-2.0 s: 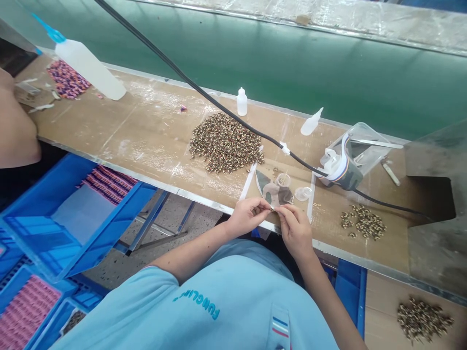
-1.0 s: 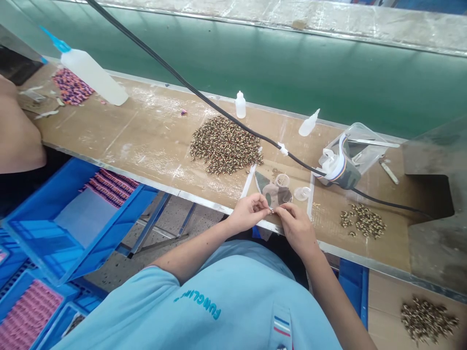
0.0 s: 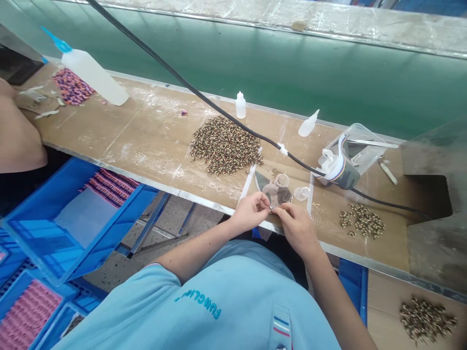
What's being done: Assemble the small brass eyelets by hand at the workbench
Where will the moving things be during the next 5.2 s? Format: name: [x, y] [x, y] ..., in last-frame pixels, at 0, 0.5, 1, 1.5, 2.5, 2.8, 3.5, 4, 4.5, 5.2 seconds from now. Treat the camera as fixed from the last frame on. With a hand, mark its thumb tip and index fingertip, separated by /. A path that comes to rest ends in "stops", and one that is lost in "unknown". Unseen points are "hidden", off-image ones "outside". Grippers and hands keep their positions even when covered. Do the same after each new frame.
small brass eyelet: [271, 207] [270, 208] [271, 208] [271, 207] [270, 206] [269, 207] [271, 207] [268, 206] [275, 211] [277, 215]
left hand: [270, 212]/[268, 207] [270, 211]/[267, 207] [271, 210]/[265, 206] [270, 209]/[269, 207] [269, 209]/[266, 204] [269, 209]/[265, 205] [272, 210]/[269, 205] [269, 207]/[265, 204] [277, 211]/[271, 208] [279, 216]/[275, 213]

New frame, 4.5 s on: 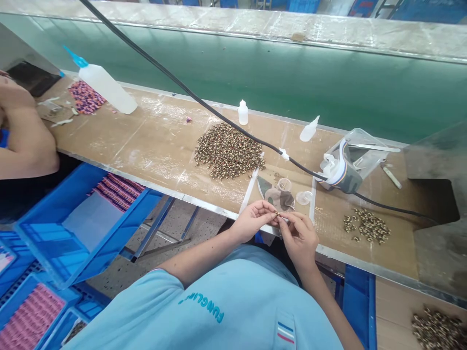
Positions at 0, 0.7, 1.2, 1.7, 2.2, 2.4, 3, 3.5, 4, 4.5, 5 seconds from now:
thin applicator stick: [283, 218] [284, 221] [334, 225] [348, 234] hidden hidden hidden hidden hidden hidden [347, 235]
small brass eyelet: [277, 215] [280, 219] [335, 227] hidden hidden hidden hidden hidden hidden hidden hidden
small brass eyelet: hidden hidden hidden hidden hidden hidden hidden hidden hidden [253, 173] [277, 197]
left hand: [279, 214]/[274, 212] [282, 219]/[277, 217] [283, 221]/[280, 216] [284, 222]/[280, 217] [282, 228]/[277, 221] [281, 229]/[276, 221] [280, 230]/[276, 223] [280, 229]/[276, 223] [248, 183]/[251, 183] [248, 178]/[251, 180] [279, 198]/[274, 197]
right hand: [282, 220]/[280, 214] [283, 223]/[279, 218] [337, 227]/[335, 227] [349, 239]/[351, 237] [355, 247]/[347, 251] [366, 251]/[352, 255] [358, 249]/[348, 253] [355, 248]/[347, 252] [353, 241]/[348, 245] [348, 237]/[343, 242] [348, 235]/[342, 243]

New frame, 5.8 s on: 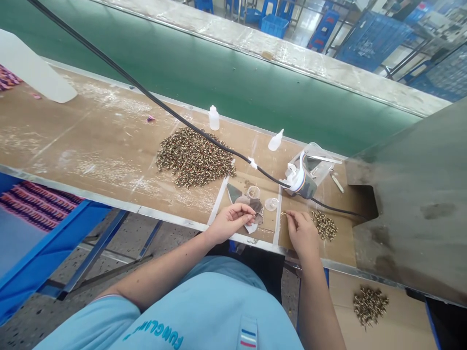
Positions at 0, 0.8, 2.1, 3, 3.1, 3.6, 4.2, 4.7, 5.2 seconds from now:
thin applicator stick: [285, 213] [267, 223] [261, 221] stops
small brass eyelet: [255, 215] [265, 222] [260, 220] stops
left hand: [256, 217]/[253, 216] [269, 227]/[266, 226] [264, 224]/[261, 223] [257, 221]/[260, 225] [258, 222]/[260, 225] [257, 220]/[258, 223] [256, 221]/[258, 226] stops
right hand: [289, 214]/[285, 214] [269, 227]/[267, 226] [264, 223]/[261, 223] [263, 225]/[258, 223] [263, 224]/[259, 223] [262, 223]/[258, 218] [261, 225]/[258, 221] [263, 225]/[260, 224] [263, 225]/[261, 226]

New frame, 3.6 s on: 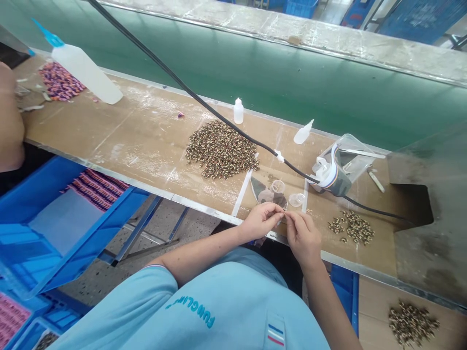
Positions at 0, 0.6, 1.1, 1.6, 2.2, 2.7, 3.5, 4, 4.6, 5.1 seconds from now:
thin applicator stick: [285, 214] [285, 215] [286, 216] [287, 217] [287, 218] [288, 221] [288, 217] [287, 218] [293, 216] [302, 200]
right hand: [288, 218]/[283, 213] [287, 219]/[283, 216] [289, 220]/[285, 218] [289, 220]/[286, 220] [289, 222]/[285, 220] [290, 224]/[287, 222] [290, 220]/[287, 221] [289, 221]/[286, 221] [299, 217]/[296, 218] [306, 198]/[307, 203]

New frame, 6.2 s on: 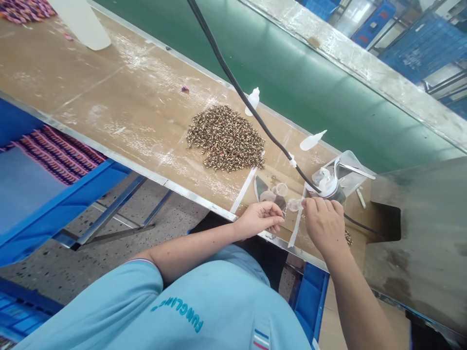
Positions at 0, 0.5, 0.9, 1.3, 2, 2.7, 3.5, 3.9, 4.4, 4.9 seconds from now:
thin applicator stick: [299, 205] [300, 205] [300, 204] [301, 206] [291, 216] [285, 222] stops
right hand: [305, 205]/[304, 210] [306, 204]/[305, 209] [305, 204]/[304, 210] [307, 206]/[307, 211] [299, 220]/[297, 223] [288, 223]/[286, 228] [286, 224]/[282, 227] [286, 224]/[283, 226] [287, 226]/[284, 225] [287, 232]/[284, 223]

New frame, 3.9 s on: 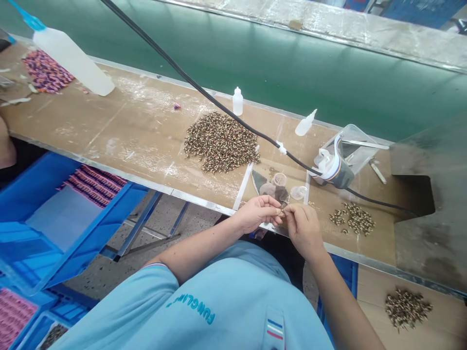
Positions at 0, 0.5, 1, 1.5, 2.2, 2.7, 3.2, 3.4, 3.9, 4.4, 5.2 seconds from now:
small brass eyelet: [282, 211] [282, 212] [282, 210] [284, 217] [284, 216] [284, 216] [286, 216] [285, 218] [316, 215] [345, 218] hidden
left hand: [285, 212]/[278, 207] [287, 213]/[278, 208] [286, 212]/[279, 208] [286, 218]/[279, 216] [285, 218]/[280, 215] [286, 220]/[282, 216] [286, 220]/[283, 217] [286, 220]/[283, 218] [288, 218]/[286, 216] [290, 223]/[286, 224] [264, 195]/[261, 196]
right hand: [286, 212]/[284, 215] [288, 214]/[285, 213] [288, 220]/[283, 211] [288, 220]/[287, 217] [286, 219]/[285, 219] [287, 219]/[285, 220] [288, 218]/[285, 223] [287, 220]/[285, 222] [318, 216]/[315, 218] [347, 220]/[341, 220] [308, 219]/[307, 216]

